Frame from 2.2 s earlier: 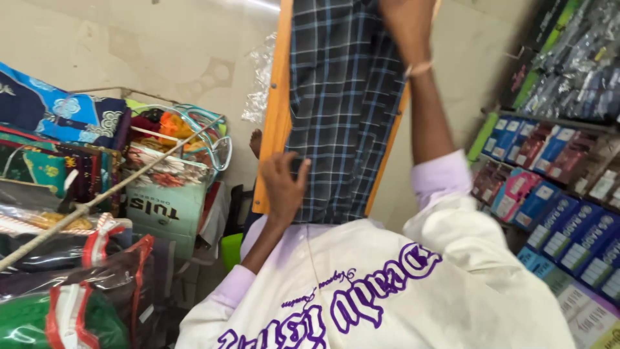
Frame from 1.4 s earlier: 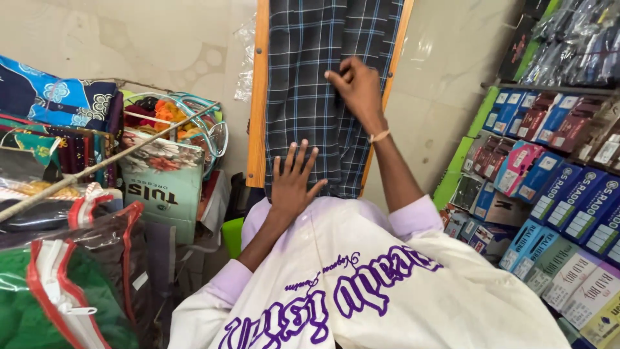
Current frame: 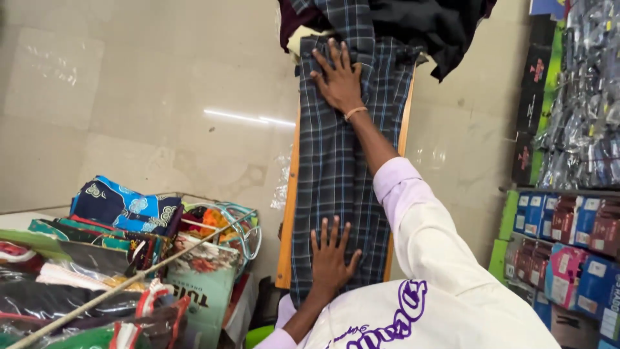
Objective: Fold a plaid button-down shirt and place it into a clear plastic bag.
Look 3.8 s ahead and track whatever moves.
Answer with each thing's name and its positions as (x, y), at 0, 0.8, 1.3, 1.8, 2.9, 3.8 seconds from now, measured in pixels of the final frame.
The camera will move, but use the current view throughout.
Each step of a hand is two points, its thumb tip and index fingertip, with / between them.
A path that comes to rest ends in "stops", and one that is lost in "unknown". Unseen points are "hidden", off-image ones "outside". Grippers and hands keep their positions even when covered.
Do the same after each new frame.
left hand: (359, 251)/(348, 224) (362, 257)/(350, 228) (350, 191)/(338, 165) (353, 231)/(336, 201) (364, 265)/(352, 236) (338, 269)/(317, 242)
right hand: (311, 75)/(317, 50) (303, 79)/(315, 50) (310, 101)/(318, 72) (307, 101)/(317, 72) (308, 102)/(318, 72) (300, 107)/(313, 72)

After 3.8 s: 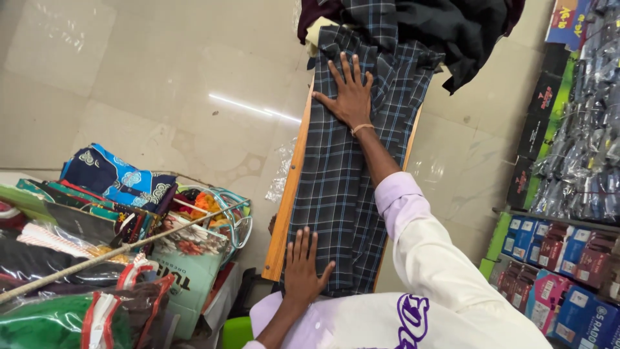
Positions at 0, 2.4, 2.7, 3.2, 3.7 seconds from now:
dark plaid button-down shirt: (354, 160) (352, 157) (350, 168) (351, 198) (347, 216)
left hand: (333, 259)/(314, 230) (340, 222)/(322, 193) (333, 221)/(318, 199) (321, 195)/(318, 176) (344, 277)/(341, 254)
right hand: (312, 95)/(329, 61) (385, 93)/(373, 94) (381, 200)/(364, 188) (357, 223)/(370, 199) (361, 230)/(362, 216)

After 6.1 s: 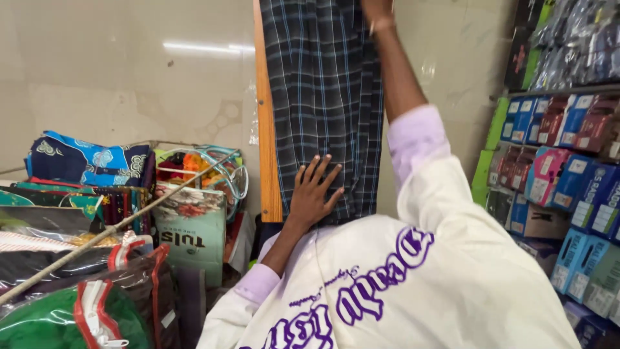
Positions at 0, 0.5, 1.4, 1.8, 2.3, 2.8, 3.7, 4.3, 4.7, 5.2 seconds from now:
dark plaid button-down shirt: (323, 97) (324, 109) (327, 89) (325, 95) (339, 99) stops
left hand: (341, 187)/(337, 162) (335, 186)/(332, 164) (341, 199)/(325, 166) (336, 215)/(332, 184) (318, 197)/(313, 174) (256, 120)/(248, 105) (259, 133)/(265, 126) (239, 82)/(242, 71) (287, 115)/(270, 95) (331, 165)/(327, 141)

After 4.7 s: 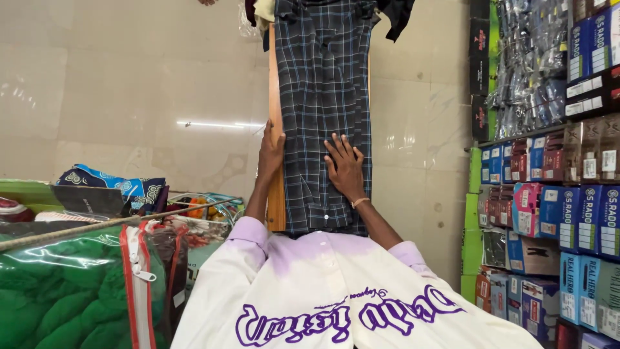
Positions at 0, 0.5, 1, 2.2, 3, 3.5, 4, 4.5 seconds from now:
dark plaid button-down shirt: (325, 111) (325, 111) (325, 111) (325, 111) (333, 154) (331, 154) (339, 160) (328, 157)
left hand: (282, 135)/(269, 121) (322, 176)/(317, 154) (321, 177)/(315, 154) (337, 210)/(334, 189) (307, 221)/(296, 226) (312, 235)/(306, 238) (314, 241)/(293, 220) (299, 255)/(303, 236)
right hand: (326, 159)/(325, 143) (322, 156)/(323, 135) (320, 156)/(321, 136) (336, 195)/(336, 174) (367, 221)/(383, 208) (368, 226)/(378, 232) (368, 241)/(384, 210) (381, 256)/(364, 229)

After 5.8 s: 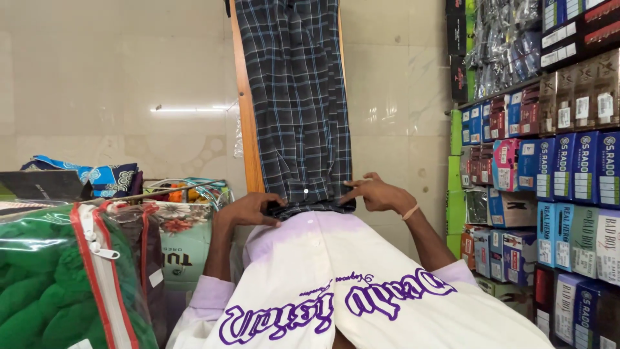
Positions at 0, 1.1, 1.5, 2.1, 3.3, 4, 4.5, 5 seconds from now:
dark plaid button-down shirt: (295, 97) (294, 96) (290, 96) (295, 102) (287, 71) (290, 93) (297, 96) (292, 95)
left hand: (280, 222)/(286, 201) (280, 208)/(271, 218) (273, 202)/(259, 189) (272, 223)/(282, 190) (268, 138)/(250, 133) (292, 118)/(277, 96) (261, 103)/(258, 95) (298, 138)/(293, 116)
right hand: (368, 197)/(337, 198) (341, 201)/(354, 185) (349, 198)/(339, 180) (350, 179)/(344, 170) (327, 132)/(337, 138) (330, 119)/(338, 118) (333, 115)/(341, 100) (301, 131)/(302, 110)

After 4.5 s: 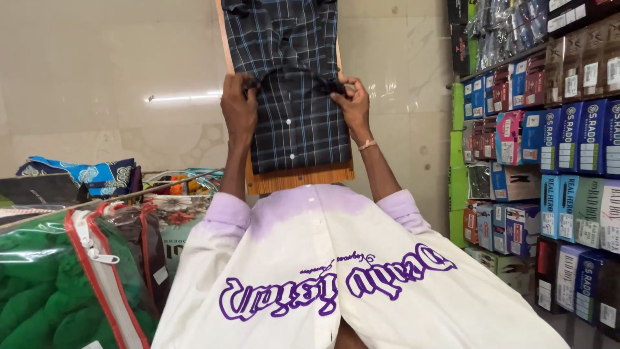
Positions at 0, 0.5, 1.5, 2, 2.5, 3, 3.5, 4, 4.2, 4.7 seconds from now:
left hand: (254, 88)/(250, 78) (296, 123)/(289, 100) (293, 116)/(283, 92) (291, 100)/(277, 75) (293, 104)/(282, 81) (302, 129)/(295, 108) (295, 134)/(282, 112) (283, 129)/(272, 108) (293, 116)/(283, 93) (284, 102)/(265, 78)
right hand: (331, 96)/(339, 79) (298, 115)/(299, 92) (304, 114)/(309, 90) (310, 94)/(323, 69) (299, 117)/(304, 93) (311, 132)/(316, 108) (313, 131)/(323, 106) (317, 124)/(327, 100) (304, 109)/(311, 83) (327, 94)/(343, 71)

